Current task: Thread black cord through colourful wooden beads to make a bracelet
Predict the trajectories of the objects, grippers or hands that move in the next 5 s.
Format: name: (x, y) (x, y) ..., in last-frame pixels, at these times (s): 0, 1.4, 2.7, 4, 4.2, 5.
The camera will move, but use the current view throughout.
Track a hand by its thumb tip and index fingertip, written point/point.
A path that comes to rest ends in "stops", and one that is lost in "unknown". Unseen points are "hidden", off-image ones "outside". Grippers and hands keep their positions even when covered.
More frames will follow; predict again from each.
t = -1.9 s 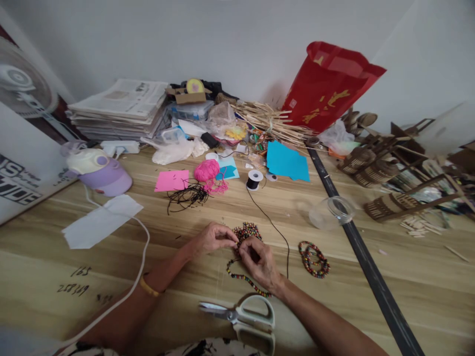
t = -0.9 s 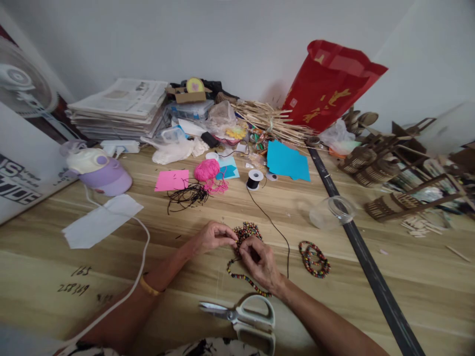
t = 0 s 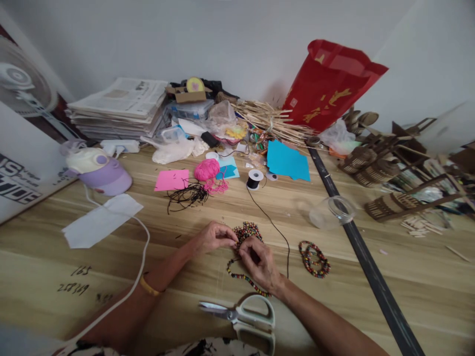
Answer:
left hand: (237, 246)/(237, 244) (235, 247)/(236, 244) (236, 252)/(236, 248) (240, 245)/(239, 246) (240, 249)/(243, 239) (236, 257)/(231, 257)
right hand: (242, 251)/(240, 255) (242, 251)/(241, 255) (241, 252)/(239, 256) (235, 251)/(234, 252) (236, 250)/(238, 252) (277, 287)/(272, 291)

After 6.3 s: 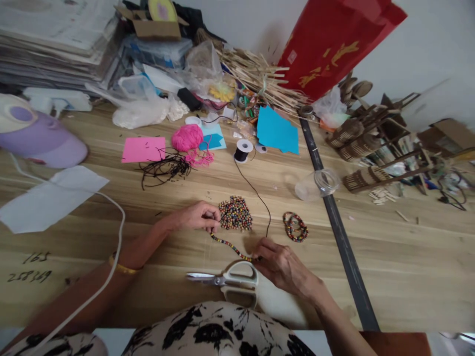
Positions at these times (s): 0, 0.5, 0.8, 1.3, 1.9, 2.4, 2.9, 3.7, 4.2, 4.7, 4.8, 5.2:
black cord strung with colourful beads: (231, 245) (229, 245) (226, 244) (224, 241) (223, 241) stops
left hand: (220, 227)/(215, 227) (218, 226)/(213, 227) (217, 224)/(211, 225) (214, 220)/(208, 222) stops
right hand: (256, 262)/(253, 262) (252, 259)/(251, 261) (252, 253)/(250, 255) (251, 247)/(248, 248) (246, 248)/(245, 251) (241, 251)/(240, 253) (237, 254)/(237, 254) (233, 251)/(233, 253) (232, 251)/(231, 251) (231, 248)/(227, 249) (231, 248)/(228, 249) (228, 247)/(224, 246)

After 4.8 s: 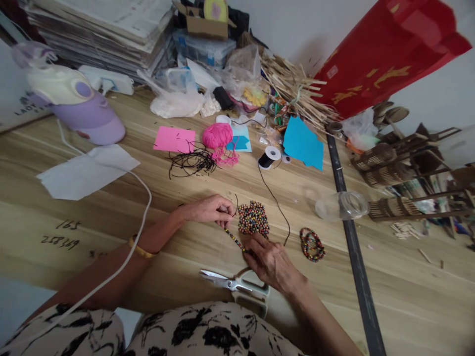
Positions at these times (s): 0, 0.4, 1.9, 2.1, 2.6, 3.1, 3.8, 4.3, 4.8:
black cord strung with colourful beads: (238, 243) (238, 243) (236, 241) (235, 240) (234, 239) (233, 238) (229, 234) (226, 232) (242, 246)
right hand: (248, 253)/(244, 253) (245, 251)/(241, 249) (242, 246)/(239, 245) (241, 246)/(239, 245) (237, 242)/(235, 242) (237, 243)/(236, 243) (234, 239)/(231, 238) (230, 237)/(224, 230) (241, 222)/(241, 221)

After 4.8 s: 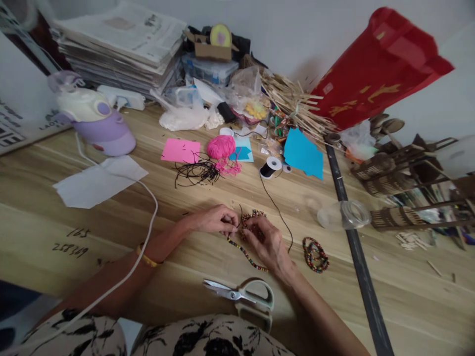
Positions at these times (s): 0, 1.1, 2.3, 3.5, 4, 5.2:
left hand: (238, 232)/(233, 233) (247, 243)/(243, 246) (237, 230)/(238, 231) (240, 232)/(241, 234) (247, 232)/(245, 230) (248, 235)/(246, 232)
right hand: (245, 231)/(244, 229) (254, 225)/(250, 226) (258, 233)/(254, 232) (258, 234)/(255, 237) (258, 235)/(255, 239) (255, 237)/(252, 241)

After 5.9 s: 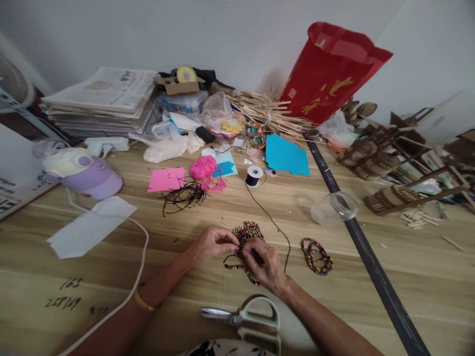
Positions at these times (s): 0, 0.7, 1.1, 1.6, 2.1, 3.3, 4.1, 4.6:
black cord strung with colourful beads: (244, 269) (244, 269) (244, 269) (244, 269) (244, 268) (248, 276) (246, 279) (245, 279)
right hand: (245, 252)/(244, 257) (245, 252)/(245, 258) (245, 252)/(245, 258) (245, 252)/(243, 255) (245, 252)/(241, 255) (266, 234)/(263, 234) (252, 245)/(249, 248) (241, 246)/(244, 239)

